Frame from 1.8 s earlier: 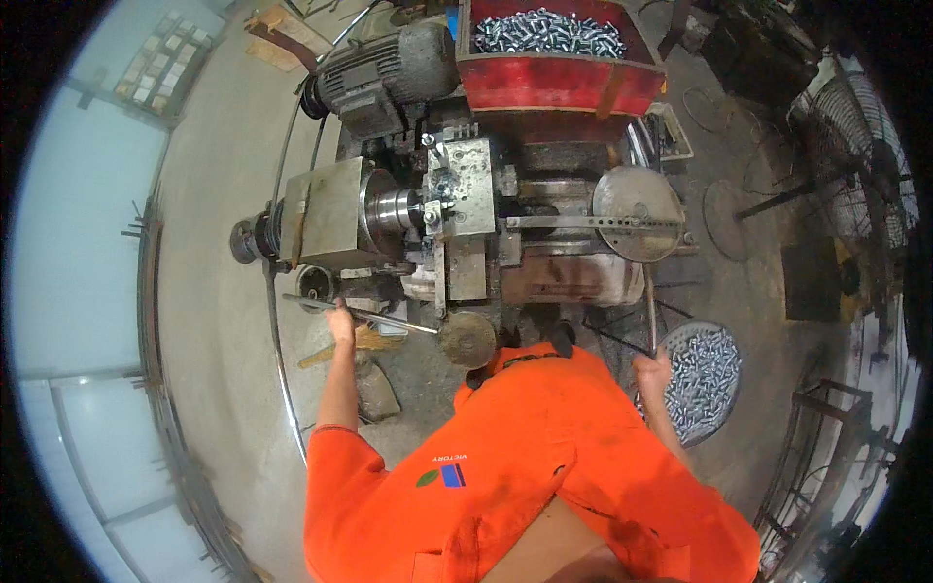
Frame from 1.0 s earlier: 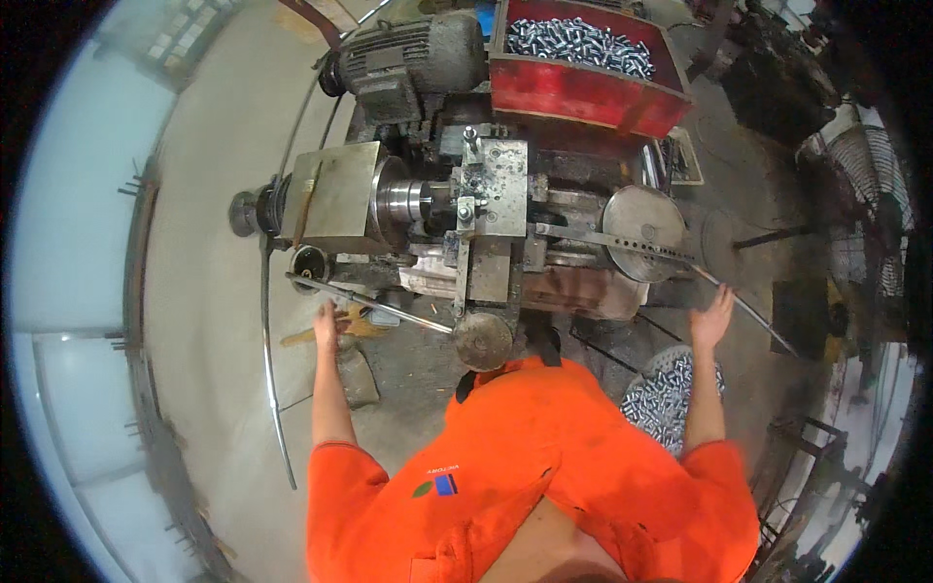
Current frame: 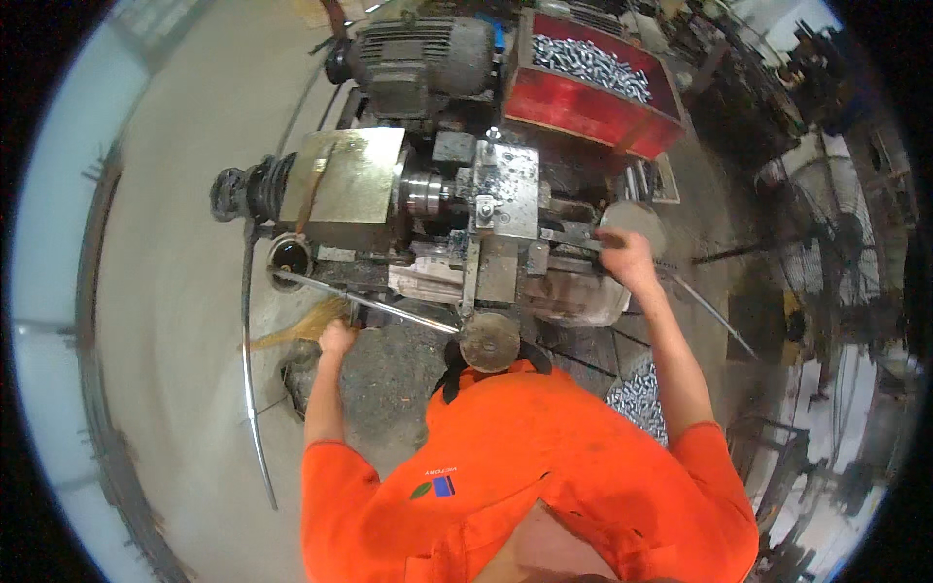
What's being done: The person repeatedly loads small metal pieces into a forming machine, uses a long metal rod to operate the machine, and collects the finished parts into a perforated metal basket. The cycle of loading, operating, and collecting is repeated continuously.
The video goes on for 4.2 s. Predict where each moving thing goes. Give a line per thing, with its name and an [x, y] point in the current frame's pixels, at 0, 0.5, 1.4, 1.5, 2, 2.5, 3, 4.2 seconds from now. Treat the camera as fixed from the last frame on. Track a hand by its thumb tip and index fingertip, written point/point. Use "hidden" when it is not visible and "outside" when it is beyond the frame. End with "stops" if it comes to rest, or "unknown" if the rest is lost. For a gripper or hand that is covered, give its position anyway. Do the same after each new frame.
long steel clamping lever: [248, 379] [256, 362] [293, 365] stops
chrome cross-slide lever with round hub: [364, 302] [364, 302] [360, 294] [354, 295] [346, 287] [367, 292] stops
small silver metal piece: hidden hidden hidden hidden hidden hidden [633, 346] [540, 295]
left hand: [352, 322]/[341, 320] [249, 389]/[260, 402] [401, 285]/[393, 281] [398, 284]/[391, 280] [385, 280]/[379, 274] [405, 283]/[402, 280] [415, 286]/[410, 282] [540, 292]/[529, 307]
right hand: [604, 253]/[600, 231] [453, 205]/[455, 195] [570, 343]/[569, 330] [589, 376]/[591, 373] [613, 368]/[614, 368] [617, 363]/[623, 361] [622, 350]/[629, 348] [546, 325]/[538, 315]

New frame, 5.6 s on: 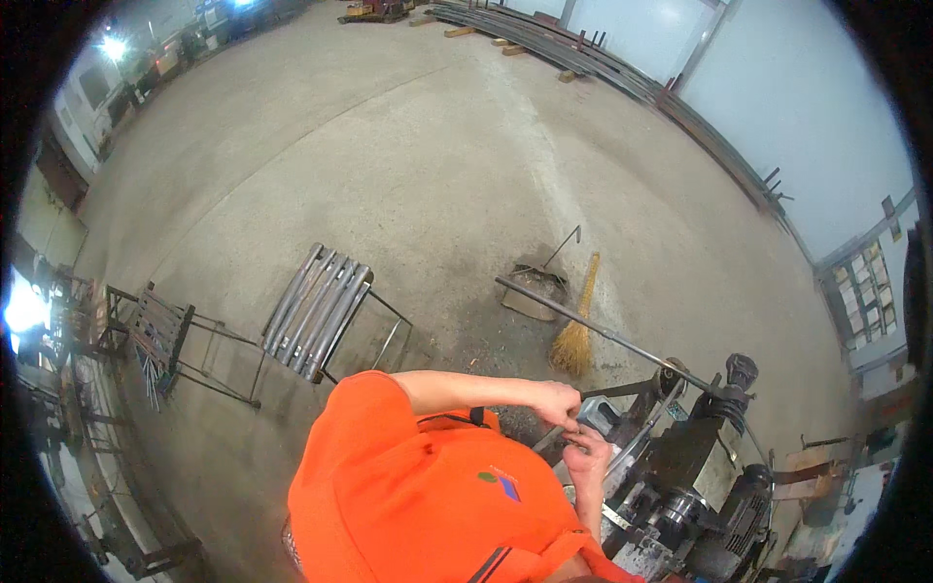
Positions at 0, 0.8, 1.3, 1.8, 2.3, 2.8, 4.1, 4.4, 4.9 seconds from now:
long steel clamping lever: [601, 329] [601, 329] [601, 329] [632, 348] [627, 347] [666, 300] [665, 329] stops
sliding steel tool carriage: [641, 561] [641, 561] [641, 561] [641, 561] [641, 561] [641, 561] [628, 540] [635, 551] [637, 545]
small silver metal piece: [573, 427] [592, 455] [628, 511] [649, 523] [653, 525] [657, 527] [657, 514] stops
left hand: [574, 429]/[557, 425] [593, 459]/[580, 452] [633, 414]/[634, 414] [606, 345]/[608, 334] [594, 317]/[596, 313] [648, 290]/[655, 288] [646, 408]/[634, 403] [646, 402]/[635, 398] [641, 398]/[632, 391]
right hand: [571, 447]/[568, 436] [582, 475]/[587, 461] [613, 516]/[623, 511] [645, 525]/[646, 523] [643, 524]/[644, 523] [638, 529]/[649, 527] outside [415, 562]/[410, 561] outside

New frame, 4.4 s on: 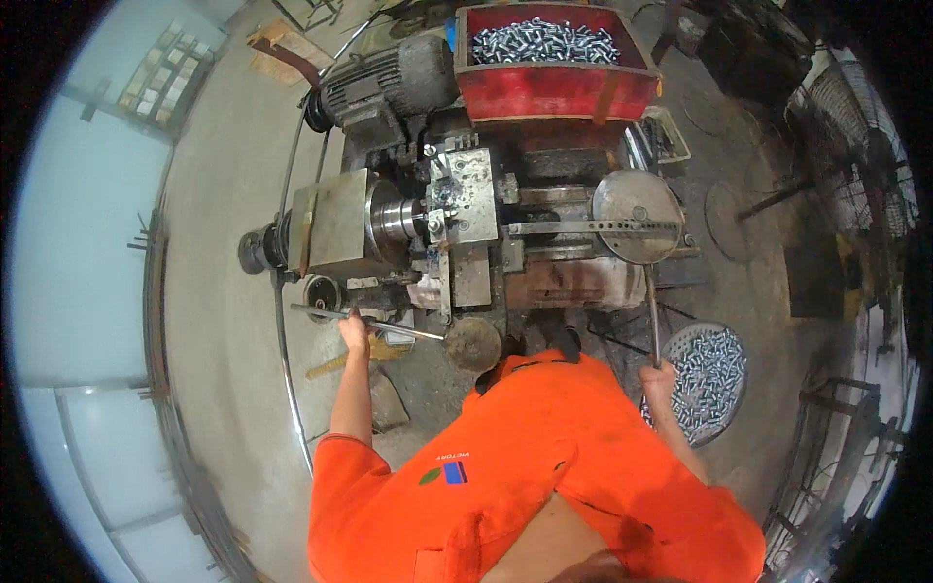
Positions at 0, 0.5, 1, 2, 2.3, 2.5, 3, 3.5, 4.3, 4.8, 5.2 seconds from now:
long steel clamping lever: [286, 372] [286, 372] [286, 372] [286, 372] [286, 372] [302, 389] [301, 373] [318, 393] stops
steel feed lever on large disc: [653, 324] [680, 313] [753, 280] stops
small silver metal piece: hidden hidden hidden hidden hidden hidden hidden hidden [679, 354] [540, 292] [497, 309]
left hand: [352, 304]/[359, 314] [355, 309]/[358, 319] [354, 323]/[355, 327] [383, 340]/[375, 339] [292, 414]/[296, 418] [319, 433]/[333, 440] [332, 391]/[325, 387] [418, 308]/[416, 304] [413, 305]/[413, 303] [546, 305]/[544, 281] [481, 306]/[498, 284]
right hand: [649, 367]/[651, 369] [688, 351]/[696, 344] [685, 303]/[708, 273] [535, 233]/[529, 209] [423, 231]/[424, 220] [423, 232]/[428, 221] [465, 160]/[437, 127] [640, 384]/[646, 376] [666, 369]/[669, 363] [562, 342]/[550, 316] [520, 350]/[490, 327]

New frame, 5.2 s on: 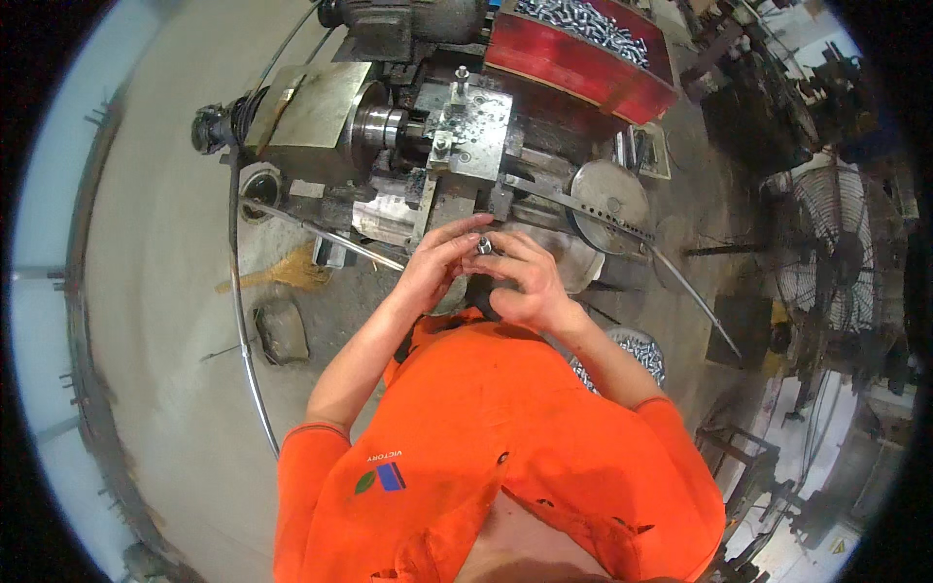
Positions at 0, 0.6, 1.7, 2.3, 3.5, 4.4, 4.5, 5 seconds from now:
long steel clamping lever: [238, 306] [238, 306] [198, 287] stops
steel feed lever on large disc: [697, 299] [697, 299] [697, 299] [697, 299] [598, 316] [696, 294] stops
small silver metal piece: [484, 246] [409, 131] [429, 127] [408, 132] stops
left hand: [471, 237]/[488, 222] [255, 271]/[252, 254] [195, 336]/[190, 331] [327, 260]/[326, 253] [290, 213]/[292, 223] [284, 222]/[294, 235] [299, 240]/[295, 247] [344, 260]/[336, 263]
right hand: [499, 295]/[476, 263] [433, 161]/[426, 148] [440, 146]/[433, 139] [560, 260]/[554, 237] [577, 354]/[580, 352] [644, 295]/[667, 273] [607, 320]/[626, 298] [579, 364]/[580, 356]

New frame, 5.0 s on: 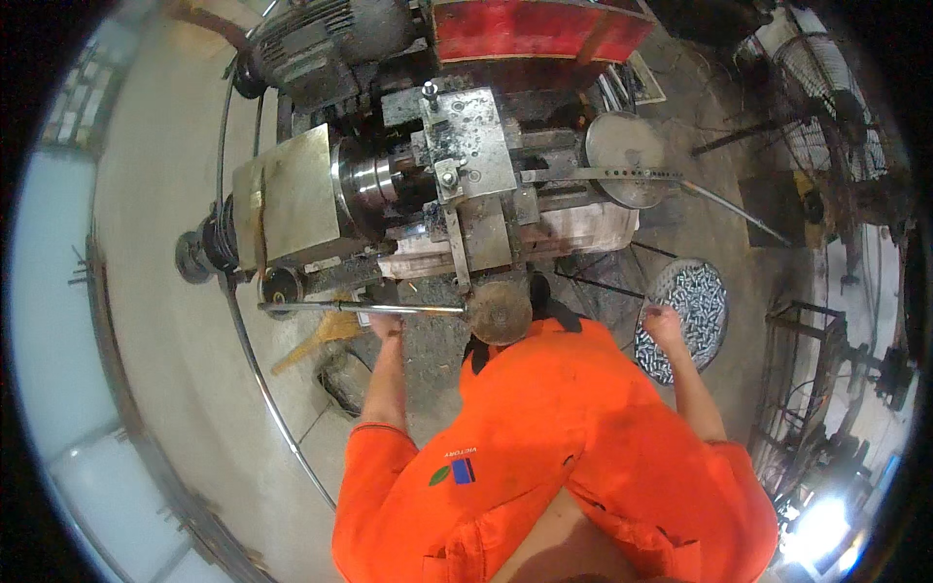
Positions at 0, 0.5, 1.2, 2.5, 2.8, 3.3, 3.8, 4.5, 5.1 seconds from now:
long steel clamping lever: [259, 386] [259, 386] [307, 373] stops
small silver metal piece: [402, 176] [402, 176] [437, 158] hidden hidden hidden hidden hidden hidden
small silver metal piece: hidden hidden hidden hidden hidden [669, 293] [548, 250] [488, 269] [423, 159]
left hand: [394, 296]/[386, 301] [329, 322]/[321, 318] [362, 439]/[364, 448] [404, 270]/[397, 262] [414, 272]/[410, 264] [427, 264]/[425, 257] [545, 247]/[529, 252] [490, 271]/[490, 275] [313, 424]/[307, 418]
right hand: [652, 324]/[650, 315] [539, 179]/[522, 153] [443, 147]/[448, 134] [646, 319]/[649, 317] [642, 317]/[649, 316] [659, 295]/[659, 293] [557, 281]/[546, 269] [518, 289]/[501, 283] [443, 178]/[440, 169]

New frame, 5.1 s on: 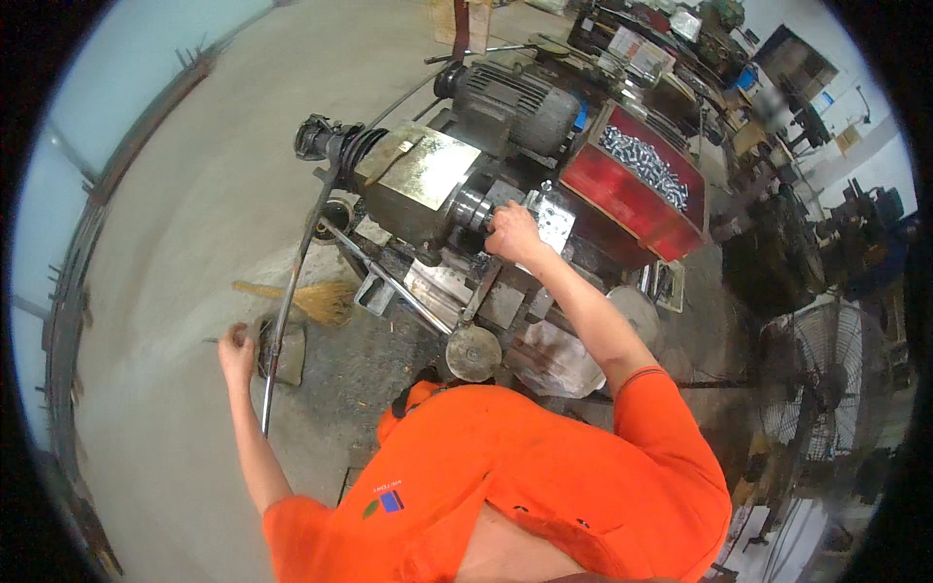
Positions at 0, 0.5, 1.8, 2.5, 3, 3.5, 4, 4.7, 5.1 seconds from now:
long steel clamping lever: [287, 299] [289, 298] [242, 278] stops
steel feed lever on large disc: [686, 411] [686, 411] [686, 411] [679, 420] [604, 418] [602, 411] [690, 415] [686, 409] [686, 409]
sliding steel tool carriage: [548, 227] [548, 227] [548, 227] [548, 227] [536, 237] [530, 237] [528, 242] [534, 248] [534, 248]
left hand: [249, 334]/[247, 328] [287, 363]/[277, 369] [359, 313]/[357, 307] [346, 264]/[339, 267] [356, 250]/[350, 261] [358, 252]/[352, 267] [362, 269]/[362, 283] [378, 307]/[371, 305] [372, 308]/[363, 300]
right hand: [496, 241]/[497, 234] [492, 229]/[496, 225] [557, 315]/[556, 294] [663, 421]/[679, 409] [581, 451]/[586, 452] [573, 446]/[574, 447] [667, 407]/[687, 396] [576, 482]/[576, 480] [618, 376]/[620, 363]

